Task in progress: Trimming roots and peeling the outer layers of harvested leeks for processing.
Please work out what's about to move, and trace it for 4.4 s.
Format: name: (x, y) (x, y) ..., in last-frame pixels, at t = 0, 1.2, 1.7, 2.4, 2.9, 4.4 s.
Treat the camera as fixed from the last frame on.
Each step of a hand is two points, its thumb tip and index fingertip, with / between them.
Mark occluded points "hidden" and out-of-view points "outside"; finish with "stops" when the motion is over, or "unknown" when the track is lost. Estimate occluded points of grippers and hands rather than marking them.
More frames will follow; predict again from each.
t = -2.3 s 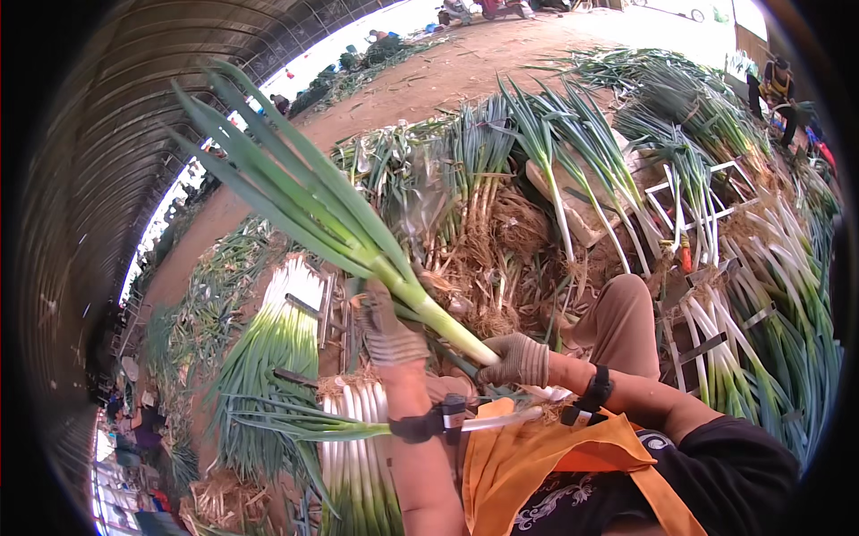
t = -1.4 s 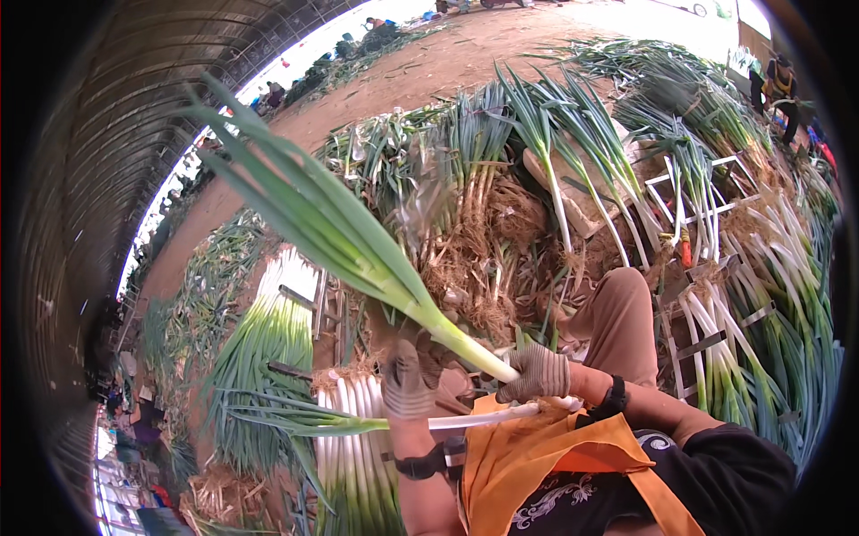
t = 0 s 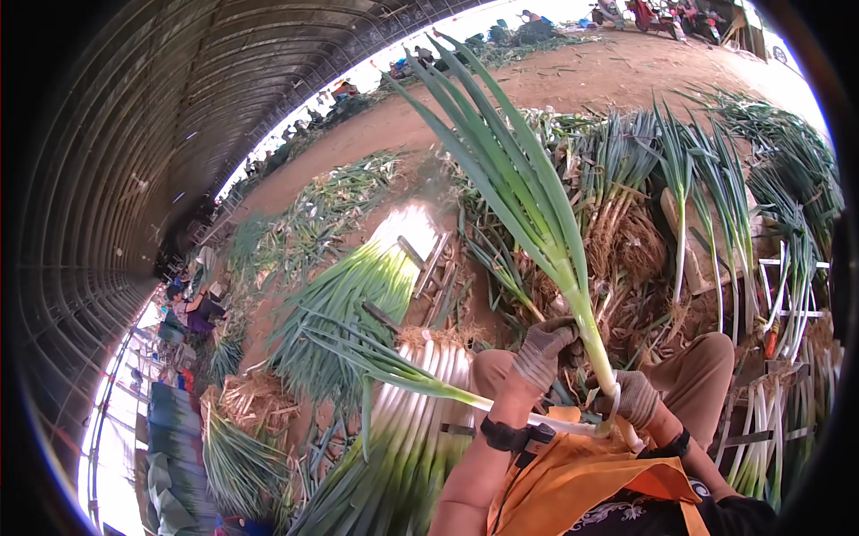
large leek with broad green leaves: (573, 288) (549, 311) (540, 317) (549, 333) (549, 316) (459, 312)
left hand: (577, 329)/(583, 327) (567, 379)/(565, 365) (573, 372)/(573, 327) (607, 375)/(612, 366) (584, 368)/(573, 375) (496, 296)/(498, 291)
right hand: (594, 404)/(592, 390) (580, 411)/(583, 397) (587, 418)/(582, 405) (600, 437)/(592, 423) (584, 412)/(580, 397) (581, 352)/(580, 341)

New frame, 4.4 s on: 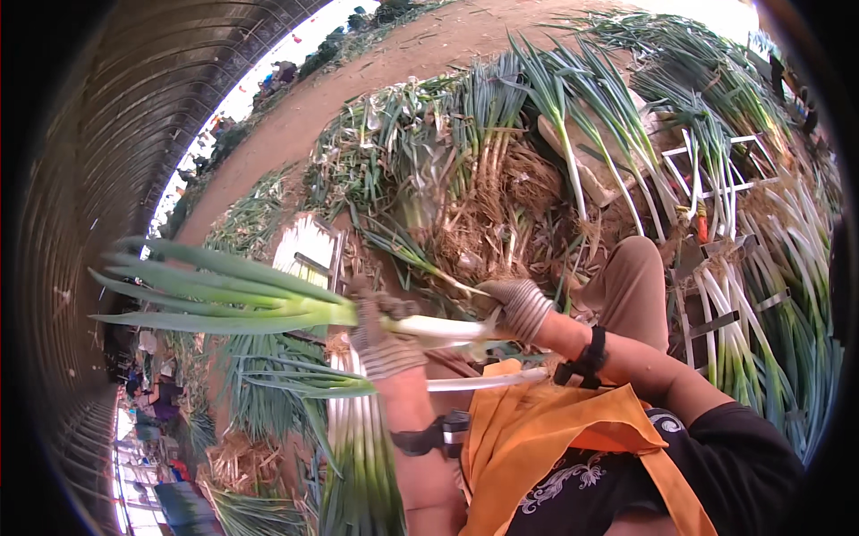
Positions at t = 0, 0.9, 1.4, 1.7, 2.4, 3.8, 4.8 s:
large leek with broad green leaves: (338, 314) (438, 288) (371, 298) (219, 327) (358, 289) (424, 291) (410, 306)
left hand: (360, 288)/(365, 281) (463, 303)/(473, 262) (384, 287)/(411, 275) (222, 314)/(240, 281) (374, 280)/(382, 259) (456, 286)/(445, 264) (446, 295)/(429, 267)
right hand: (482, 308)/(478, 298) (494, 310)/(485, 337) (569, 310)/(569, 307) (565, 322)/(566, 303) (494, 368)/(478, 357) (549, 348)/(543, 342) (541, 360)/(538, 356)

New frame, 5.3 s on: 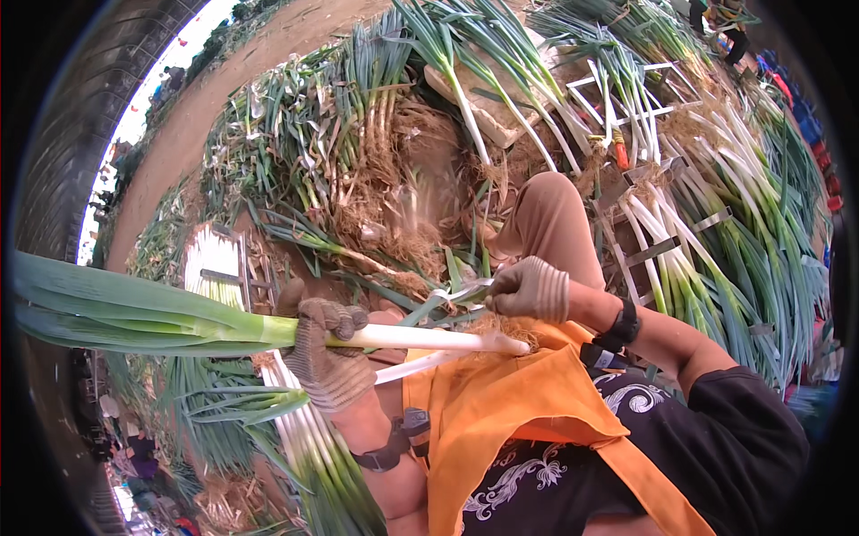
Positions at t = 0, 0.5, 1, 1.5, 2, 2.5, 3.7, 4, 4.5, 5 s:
large leek with broad green leaves: (282, 332) (184, 350) (160, 343) (274, 308) (316, 287) (316, 293) (328, 299) (328, 292) (285, 292) (422, 293)
left hand: (313, 311)/(292, 281) (173, 324)/(167, 304) (147, 317)/(161, 312) (281, 290)/(277, 278) (335, 275)/(327, 260) (338, 280)/(326, 264) (349, 290)/(329, 266) (346, 283)/(329, 255) (290, 278)/(299, 263) (404, 278)/(428, 268)
right hand: (491, 303)/(495, 308) (481, 317)/(481, 315) (389, 319)/(369, 278) (472, 346)/(463, 341) (495, 361)/(505, 347) (484, 354)/(482, 342) (441, 348)/(434, 357) (473, 321)/(468, 333) (506, 337)/(490, 316) (437, 273)/(437, 243)

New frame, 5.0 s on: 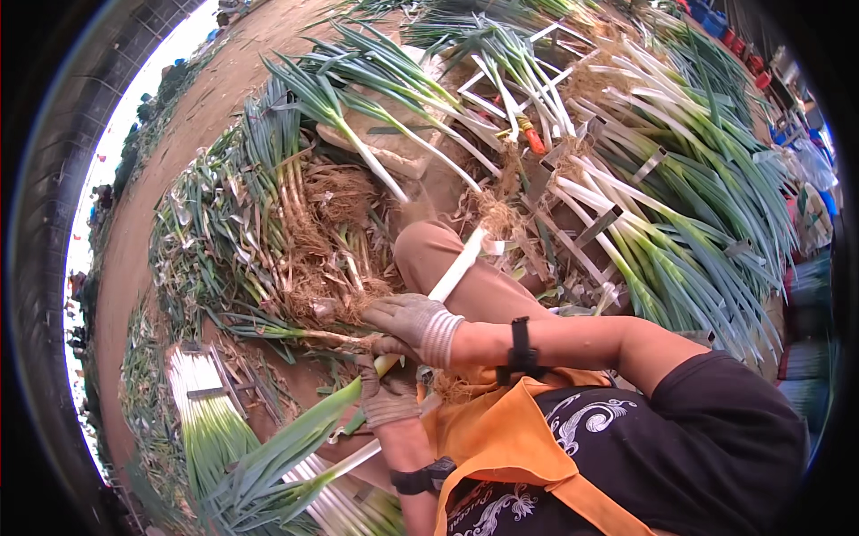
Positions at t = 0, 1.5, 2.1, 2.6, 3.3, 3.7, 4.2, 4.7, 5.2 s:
large leek with broad green leaves: (376, 371) (355, 415) (344, 418) (359, 408) (346, 426) (347, 426) (343, 428) stops
left hand: (355, 362)/(375, 342) (370, 398)/(358, 388) (347, 406)/(344, 394) (356, 391)/(360, 379) (341, 422)/(342, 414) (347, 420)/(341, 408) (329, 417)/(340, 405) (338, 423)/(347, 409) (349, 418)/(356, 408)
right hand: (381, 350)/(370, 321) (456, 291)/(447, 288) (516, 269)/(508, 248) (443, 271)/(452, 283) (497, 192)/(489, 186) (448, 264)/(441, 264) (482, 238)/(467, 226) (412, 310)/(395, 300) (392, 230)/(388, 229)

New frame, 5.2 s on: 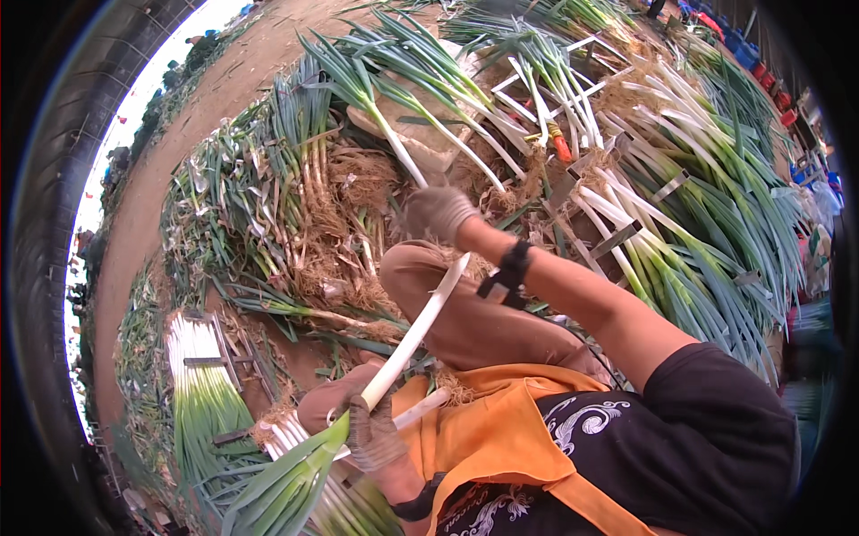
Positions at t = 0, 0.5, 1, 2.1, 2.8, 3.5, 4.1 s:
large leek with broad green leaves: (349, 418) (356, 418) (349, 420) (293, 460) (290, 488) (352, 427) (363, 414)
slender peeled leek: (340, 453) (340, 453) (340, 453) (264, 513) outside (336, 454) (345, 440)
left hand: (354, 402)/(361, 393) (356, 405)/(359, 399) (348, 401)/(364, 389) (296, 459)/(312, 452) (272, 507)/(261, 486) (381, 479)/(387, 470) (377, 417)/(354, 407)
right hand: (413, 220)/(410, 218) (457, 271)/(455, 271) (494, 219)/(485, 209) (387, 445)/(371, 437) (381, 423)/(363, 407) (402, 296)/(389, 296) (438, 240)/(434, 236)

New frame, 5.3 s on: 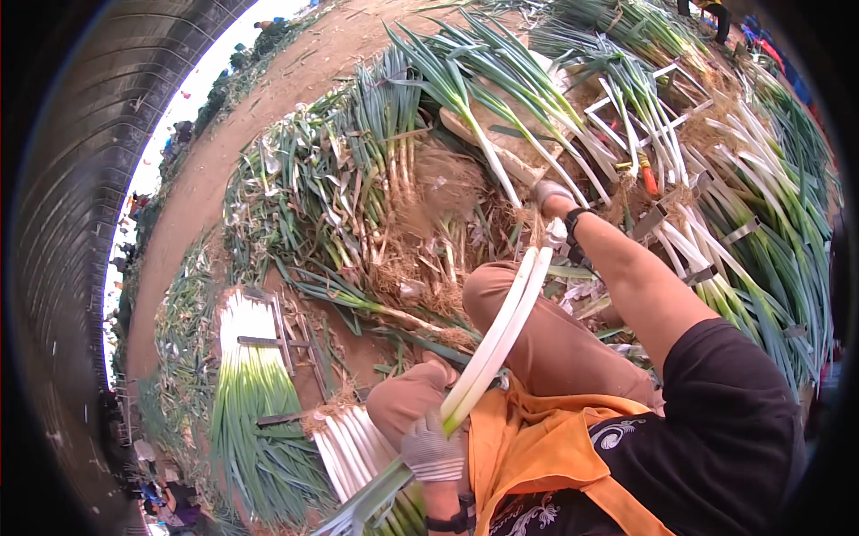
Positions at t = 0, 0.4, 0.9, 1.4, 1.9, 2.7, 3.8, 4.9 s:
large leek with broad green leaves: (446, 415) (441, 430) (445, 418) (444, 416) (445, 416) (445, 426) outside outside
slender peeled leek: (454, 423) (450, 437) (452, 426) (451, 425) (453, 425) (454, 430) (380, 535) outside
left hand: (459, 427)/(436, 409) (457, 430)/(434, 417) (454, 435)/(432, 413) (456, 434)/(432, 410) (455, 434)/(432, 411) (452, 427)/(437, 415) (382, 533)/(362, 532) outside
right hand: (537, 213)/(538, 208) (582, 144)/(581, 149) (536, 256)/(523, 251) (545, 262)/(530, 258) (557, 239)/(551, 238) (596, 208)/(596, 200) (585, 251)/(581, 249) (398, 508)/(391, 507)

